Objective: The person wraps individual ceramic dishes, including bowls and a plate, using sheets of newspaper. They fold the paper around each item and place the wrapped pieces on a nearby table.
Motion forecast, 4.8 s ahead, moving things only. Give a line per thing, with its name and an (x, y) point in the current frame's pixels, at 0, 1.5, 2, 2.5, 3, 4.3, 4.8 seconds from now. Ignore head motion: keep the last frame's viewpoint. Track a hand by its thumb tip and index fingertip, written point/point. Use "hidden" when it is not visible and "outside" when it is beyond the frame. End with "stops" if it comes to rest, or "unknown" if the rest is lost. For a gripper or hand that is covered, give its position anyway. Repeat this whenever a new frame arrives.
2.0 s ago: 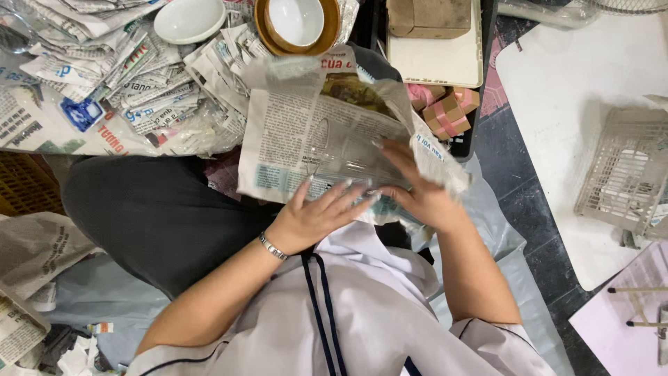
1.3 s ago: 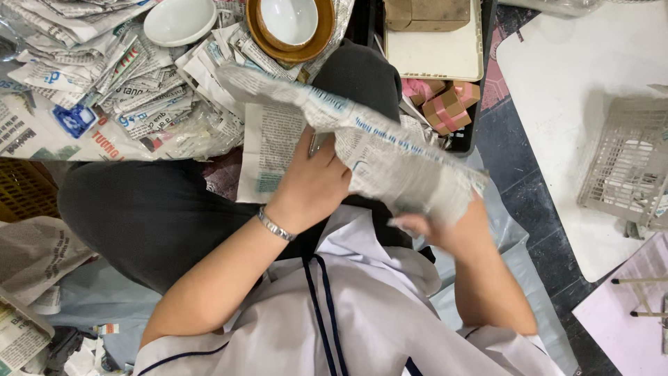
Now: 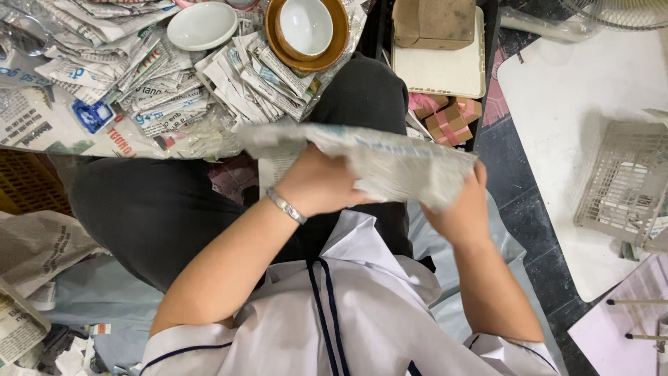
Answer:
newspaper sheet with blue panel and red headline: (365, 162) (356, 174) (348, 167) (345, 176) (342, 174) (309, 162) (285, 200)
left hand: (373, 201)/(363, 164) (354, 221)/(359, 166) (351, 199)/(358, 163) (341, 211)/(338, 157) (335, 211)/(339, 156) (305, 225)/(280, 182) (300, 219)/(274, 178)
right hand: (414, 196)/(415, 175) (382, 220)/(380, 176) (382, 214)/(367, 160) (374, 198)/(356, 164) (371, 204)/(353, 164) (323, 215)/(329, 181) (304, 247)/(307, 228)

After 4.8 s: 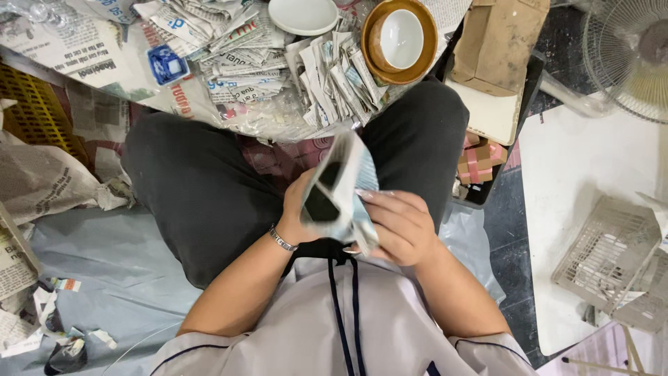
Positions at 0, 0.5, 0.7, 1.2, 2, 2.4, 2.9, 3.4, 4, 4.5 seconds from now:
newspaper sheet with blue panel and red headline: (340, 193) (343, 193) (342, 189) (340, 180) (352, 190) (332, 150) (412, 199) (425, 207) (439, 205) (424, 180)
left hand: (342, 215)/(328, 170) (347, 229)/(334, 170) (346, 218)/(331, 164) (350, 200)/(328, 159) (356, 203)/(349, 164) (395, 180)/(401, 159) (414, 251)/(437, 245) (447, 237)/(452, 186) (473, 245)/(472, 213) (455, 249)/(466, 196)
right hand: (356, 242)/(366, 224) (344, 238)/(347, 213) (360, 230)/(369, 200) (336, 195)/(351, 177) (351, 210)/(362, 160) (383, 210)/(407, 160) (414, 185)/(424, 159) (411, 179)/(413, 161) (418, 177)/(421, 162) (406, 193)/(420, 163)

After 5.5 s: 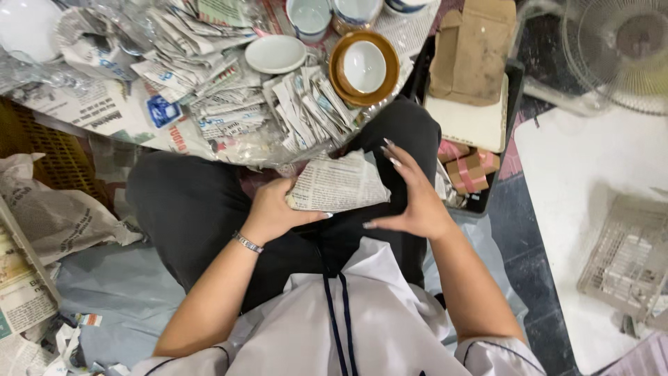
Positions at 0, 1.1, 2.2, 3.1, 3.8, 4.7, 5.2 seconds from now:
newspaper sheet with blue panel and red headline: (338, 184) (315, 200) outside outside outside outside outside
left hand: (324, 218)/(313, 184) (269, 212)/(297, 176) (196, 115)/(232, 84) (231, 115)/(264, 83) (235, 126)/(264, 99) (257, 138)/(276, 100) (260, 139)/(280, 102)
right hand: (369, 227)/(387, 161) (352, 216)/(351, 158) outside outside outside outside outside

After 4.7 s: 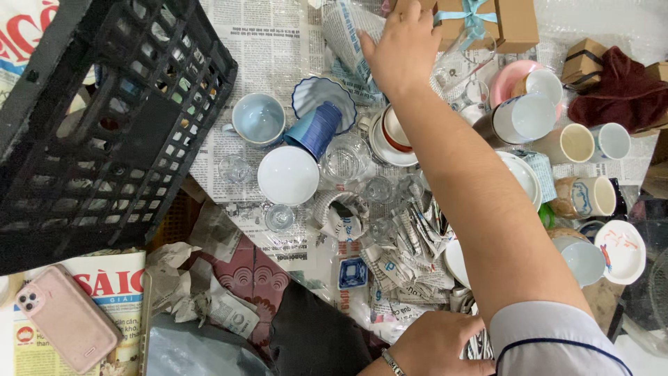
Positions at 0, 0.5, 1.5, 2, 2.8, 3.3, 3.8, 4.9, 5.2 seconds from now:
newspaper sheet with blue panel and red headline: (350, 37) (353, 36) (298, 37) (295, 51) hidden hidden hidden hidden hidden
newspaper sheet with green panel: (445, 206) (445, 206) (445, 206) (445, 206) (445, 206) (445, 206) (445, 206) (472, 352) (460, 349)
left hand: (489, 372)/(492, 323) (489, 372)/(491, 324) (475, 352)/(472, 335) (475, 351)/(478, 328) (460, 334)/(462, 321) (433, 296)/(434, 280) (423, 274)/(415, 249) outside/(442, 339) outside/(458, 363)
right hand: (360, 32)/(400, 19) (349, 76)/(394, 41) (329, 12)/(319, 30) (333, 22)/(334, 25) (489, 251)/(495, 229) (489, 310)/(505, 298) (446, 255)/(459, 226) outside/(486, 367) (475, 366)/(473, 345)

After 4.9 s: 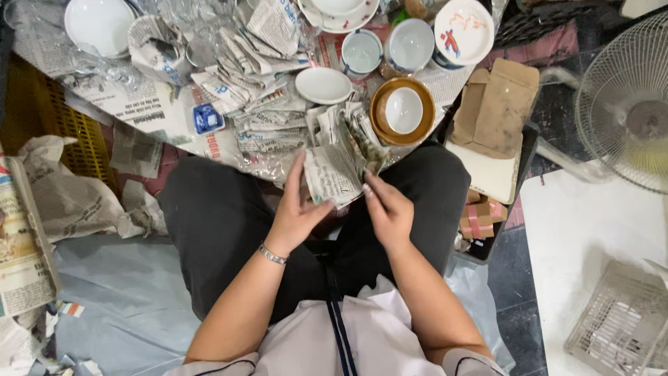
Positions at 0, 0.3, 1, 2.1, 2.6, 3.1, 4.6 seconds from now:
newspaper sheet with green panel: (342, 162) (342, 170) (323, 157) (400, 215) (428, 249) (425, 245) (423, 225)
left hand: (331, 199)/(306, 152) (348, 218)/(325, 171) (282, 175)/(291, 169) (347, 187)/(348, 153) (395, 281)/(419, 233) (414, 276)/(434, 247) (407, 267)/(422, 201)
right hand: (365, 192)/(364, 179) (366, 189)/(364, 173) (337, 204)/(365, 160) (479, 239)/(475, 230) (469, 229)/(462, 228) (479, 209)/(469, 212) (430, 230)/(452, 194)

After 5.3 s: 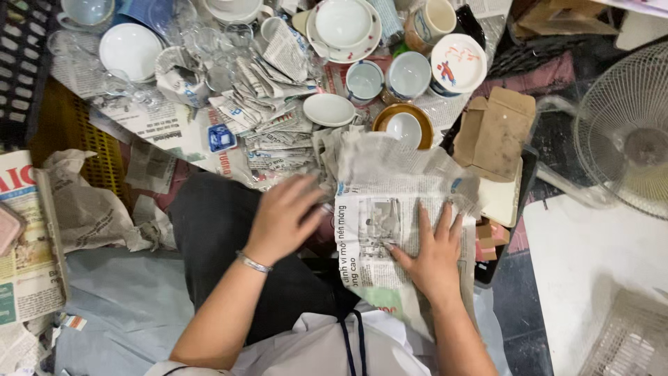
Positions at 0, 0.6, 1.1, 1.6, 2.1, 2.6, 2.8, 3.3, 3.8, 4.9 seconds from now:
newspaper sheet with green panel: (402, 225) (399, 229) (400, 234) (393, 224) (390, 218) (388, 211) (386, 214) (386, 215) (389, 213) (396, 200)
tall dark blue ceramic cup: (146, 10) (146, 10) (146, 10) (146, 10) (146, 10) (146, 10) outside outside outside (417, 232)
left hand: (320, 213)/(321, 189) (208, 161)/(201, 147) (212, 161)/(205, 148) (315, 49)/(314, 21) outside (154, 13)/(125, 6) (166, 24)/(125, 6) (166, 23)/(130, 3) outside (420, 252)/(427, 208)
right hand: (393, 250)/(422, 208) (394, 243)/(413, 210) (396, 241)/(413, 209) (393, 242)/(413, 211) (392, 246)/(409, 213) (390, 241)/(410, 212) (390, 246)/(409, 217) (390, 246)/(409, 219) (389, 243)/(409, 214) (402, 227)/(416, 196)

